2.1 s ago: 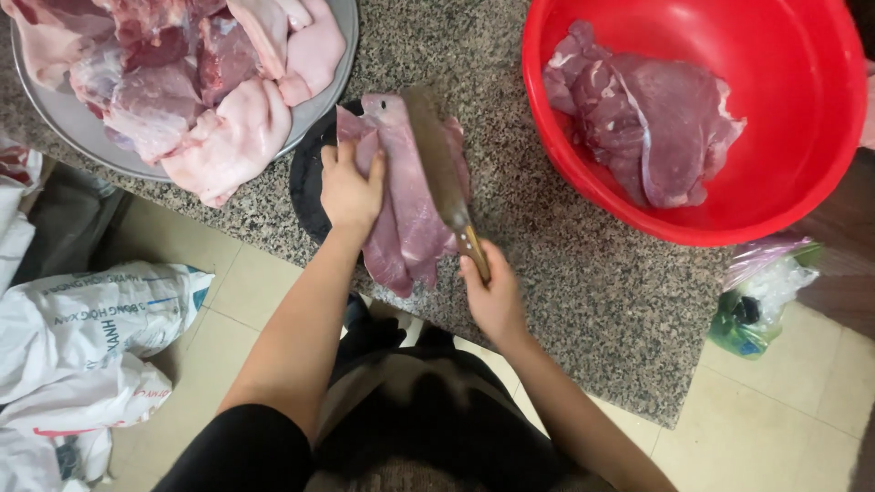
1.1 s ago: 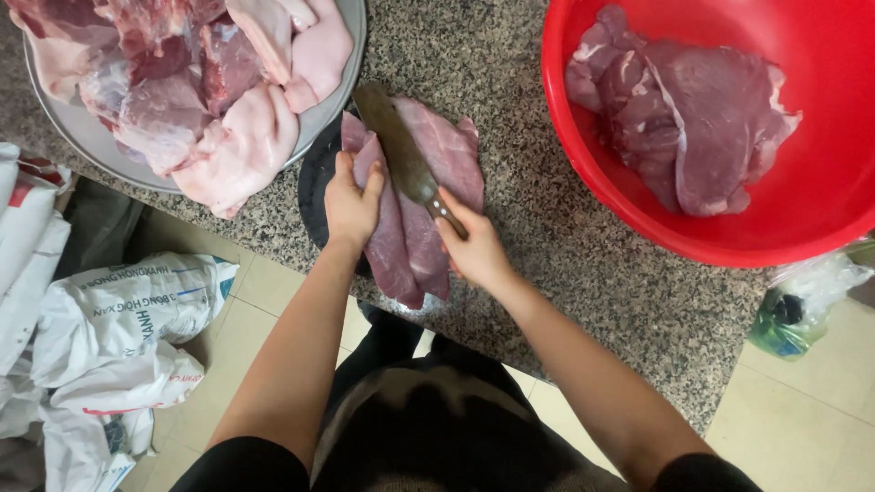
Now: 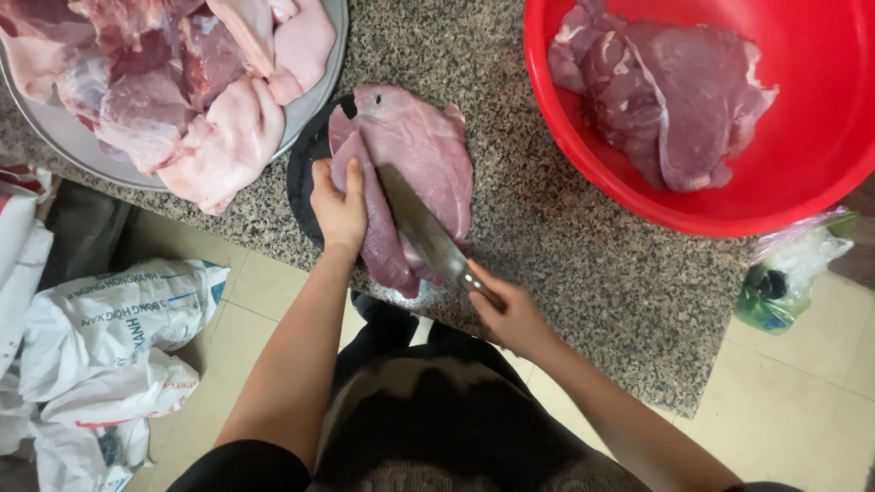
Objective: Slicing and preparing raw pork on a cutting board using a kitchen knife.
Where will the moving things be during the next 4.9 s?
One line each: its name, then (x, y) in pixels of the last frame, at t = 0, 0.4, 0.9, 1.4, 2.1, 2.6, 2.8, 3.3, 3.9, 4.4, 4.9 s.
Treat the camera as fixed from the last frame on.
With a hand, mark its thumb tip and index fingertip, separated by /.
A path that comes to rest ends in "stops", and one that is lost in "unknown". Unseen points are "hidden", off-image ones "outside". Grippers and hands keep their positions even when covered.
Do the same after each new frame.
wooden-handled kitchen knife: (429, 235) (474, 238) (408, 202) (399, 199) (434, 272) (438, 172) (396, 187) (387, 197) (354, 156) (387, 142) (383, 190)
left hand: (356, 164)/(344, 168) (383, 190)/(326, 173) (368, 183)/(336, 186) (367, 192)/(346, 187) (352, 191)/(350, 191) (356, 151)/(329, 133) (347, 143)/(329, 131) (348, 146)/(329, 135) (342, 154)/(332, 148) (347, 184)/(350, 164) (369, 239)/(366, 221)
right hand: (472, 300)/(468, 259) (501, 329)/(513, 278) (442, 278)/(451, 240) (427, 274)/(434, 237) (477, 344)/(479, 301) (455, 293)/(476, 245) (430, 279)/(440, 231) (423, 282)/(428, 234) (393, 243)/(397, 195) (425, 238)/(434, 193) (422, 273)/(425, 230)

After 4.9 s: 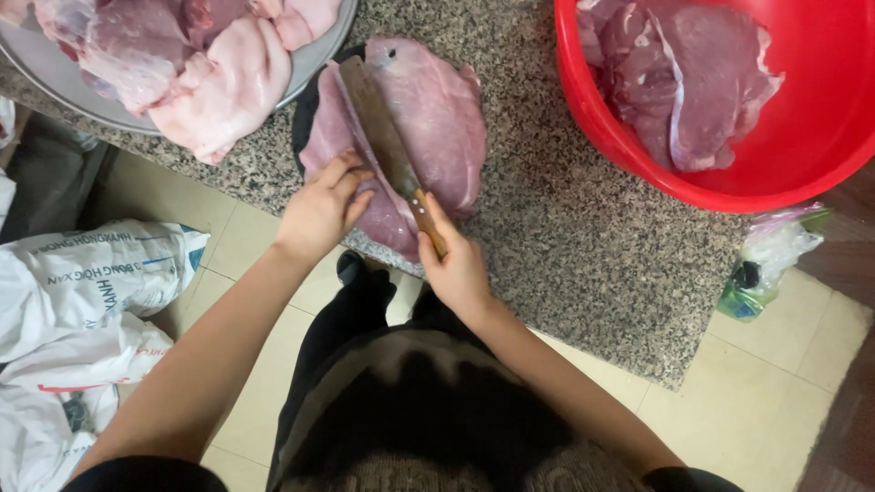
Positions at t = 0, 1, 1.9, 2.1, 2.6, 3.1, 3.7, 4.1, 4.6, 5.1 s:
wooden-handled kitchen knife: (390, 148) (408, 203) (429, 201) (395, 183) (411, 222) (434, 255) (561, 260) (549, 214) (691, 145) outside
pale pink lean pork slab: (401, 141) (407, 146) (396, 142) (405, 139) (402, 138) (403, 141) (403, 142) (397, 139) (418, 81) outside
left hand: (372, 197)/(369, 179) (361, 192)/(364, 180) (368, 220)/(373, 209) (371, 218)/(375, 210) (364, 225)/(368, 219) (354, 230)/(367, 217) (359, 126)/(315, 92) (362, 132)/(355, 115) (447, 23)/(462, 1) outside
right hand: (422, 237)/(429, 192) (450, 286)/(453, 243) (464, 300)/(479, 255) (433, 270)/(441, 224) (452, 315)/(459, 272) (476, 347)/(480, 301) (560, 351)/(581, 320) (552, 316)/(573, 283) (628, 285)/(667, 248) (771, 337)/(818, 318)

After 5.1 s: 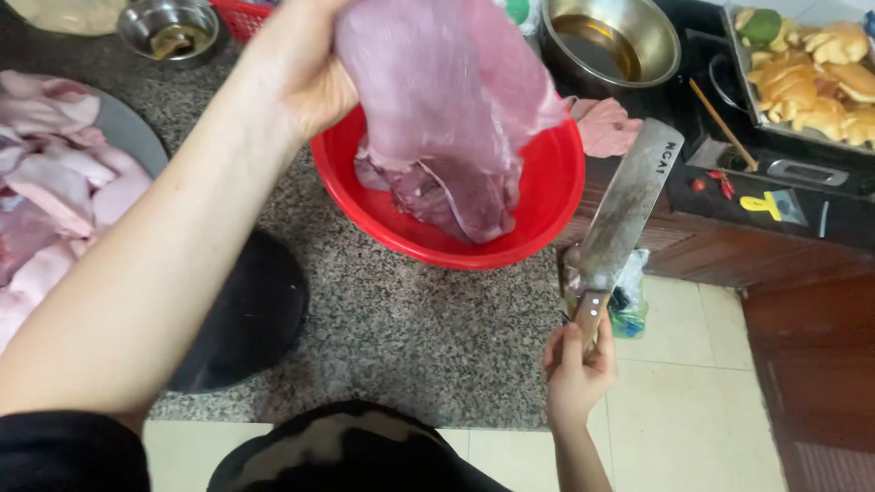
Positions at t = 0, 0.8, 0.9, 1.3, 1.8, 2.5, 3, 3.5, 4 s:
wooden-handled kitchen knife: (618, 225) (306, 212) (253, 240) (83, 277) outside outside outside (144, 312) (352, 292)
pale pink lean pork slab: (437, 82) (432, 158) stops
red marbled pork chunk: outside outside outside outside outside (7, 182) outside outside (195, 335)
left hand: outside (18, 358)/(18, 353) outside outside outside (35, 177)/outside outside outside (193, 297)/(213, 287)
right hand: (569, 326)/(592, 298) (391, 277)/(382, 239) (355, 276)/(342, 243) (239, 246)/(223, 223) (57, 185)/(98, 156) (19, 186)/(83, 163) (53, 209)/(108, 183) (292, 324)/(304, 318) (433, 342)/(430, 323)

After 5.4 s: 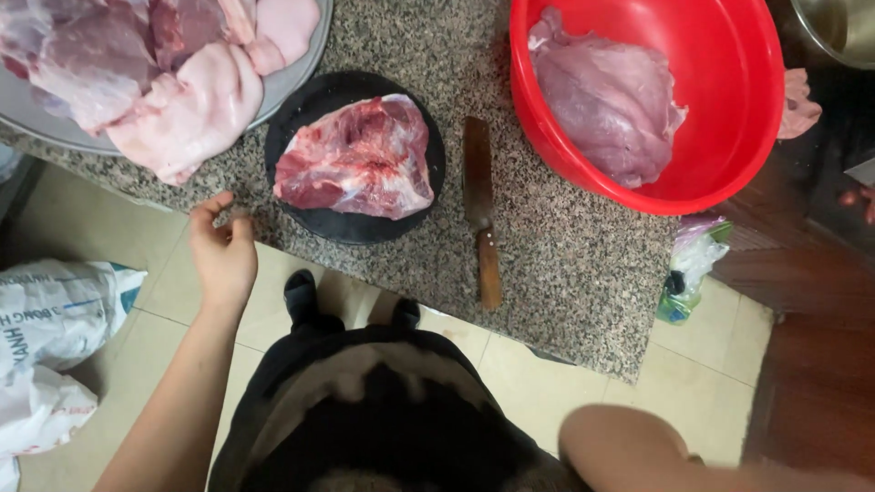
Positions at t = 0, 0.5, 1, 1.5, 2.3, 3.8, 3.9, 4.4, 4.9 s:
wooden-handled kitchen knife: (480, 202) (480, 202) (480, 202) (480, 202) (475, 201) (480, 239) (474, 224) (433, 200) (472, 218)
red marbled pork chunk: (355, 157) (355, 157) (355, 157) (355, 157) (361, 158) (347, 182) (344, 177) (333, 173) (340, 161)
left hand: (241, 216)/(228, 199) (245, 219)/(233, 200) (252, 220)/(241, 201) (261, 223)/(250, 204) (309, 160)/(295, 176) (251, 220)/(261, 209) (262, 219)/(273, 214) (349, 197)/(283, 187) (312, 143)/(275, 125)
right hand: (732, 417)/(719, 381) (726, 364)/(708, 341) (591, 261)/(581, 253) (653, 329)/(623, 311) (470, 275)/(496, 249) (473, 325)/(482, 317) (471, 311)/(481, 305) (446, 293)/(454, 275) (469, 310)/(480, 299)

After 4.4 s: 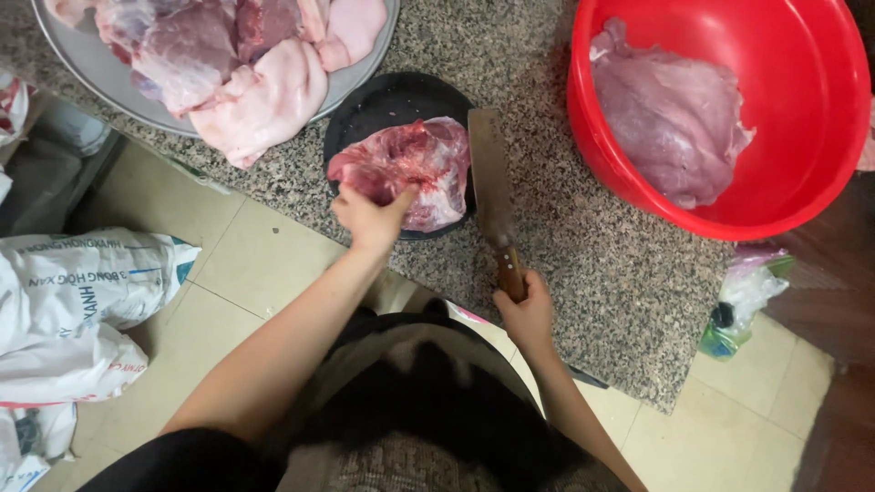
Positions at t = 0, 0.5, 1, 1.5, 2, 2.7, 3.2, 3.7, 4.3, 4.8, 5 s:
wooden-handled kitchen knife: (494, 200) (530, 221) (537, 229) (534, 167) (515, 214) (532, 213) (534, 218) (501, 188) (489, 226) (484, 210) (479, 183)
red marbled pork chunk: (403, 168) (414, 159) (411, 168) (445, 165) (437, 166) (433, 167) (423, 168) (435, 166) stops
left hand: (413, 192)/(353, 178) (387, 139)/(355, 120) (401, 101)/(380, 74) (453, 174)/(440, 127) (401, 159)/(352, 134) (401, 175)/(384, 160) (379, 202)/(359, 176) (451, 188)/(453, 150) (451, 187)/(443, 146) stops
right hand: (498, 292)/(507, 276) (519, 311)/(531, 302) (520, 319)/(530, 315) (511, 263)/(522, 240) (507, 295)/(511, 273) (526, 287)/(529, 265) (526, 290)/(529, 269) (497, 268)/(515, 235) (496, 304)/(510, 270) (489, 286)/(502, 254) (484, 262)/(499, 230)

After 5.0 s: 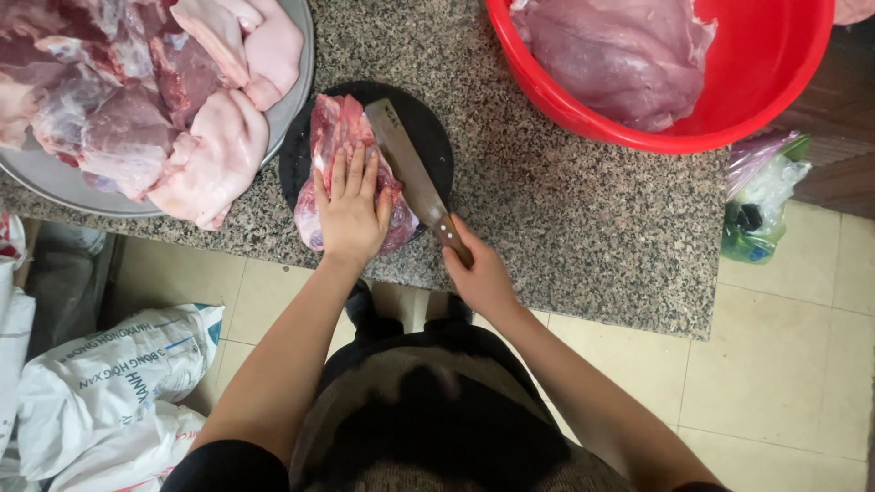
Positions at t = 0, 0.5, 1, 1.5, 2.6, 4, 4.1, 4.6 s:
wooden-handled kitchen knife: (414, 178) (376, 123) (407, 171) (409, 184) (417, 221) (391, 287) (402, 302) (547, 360)
red marbled pork chunk: (353, 174) (347, 177) (344, 176) (341, 175) (334, 180) (340, 175) stops
left hand: (387, 192)/(371, 152) (387, 195)/(368, 153) (384, 193)/(365, 152) (379, 195)/(366, 153) (381, 195)/(362, 150) (387, 193)/(367, 146) (385, 191)/(369, 144) (367, 226)/(369, 219)
right hand: (445, 254)/(453, 216) (407, 198)/(416, 161) (435, 246)/(445, 209) (433, 260)/(441, 220) (436, 300)/(449, 260) (389, 357)/(411, 318) (409, 383)/(426, 341) (519, 414)/(523, 401)

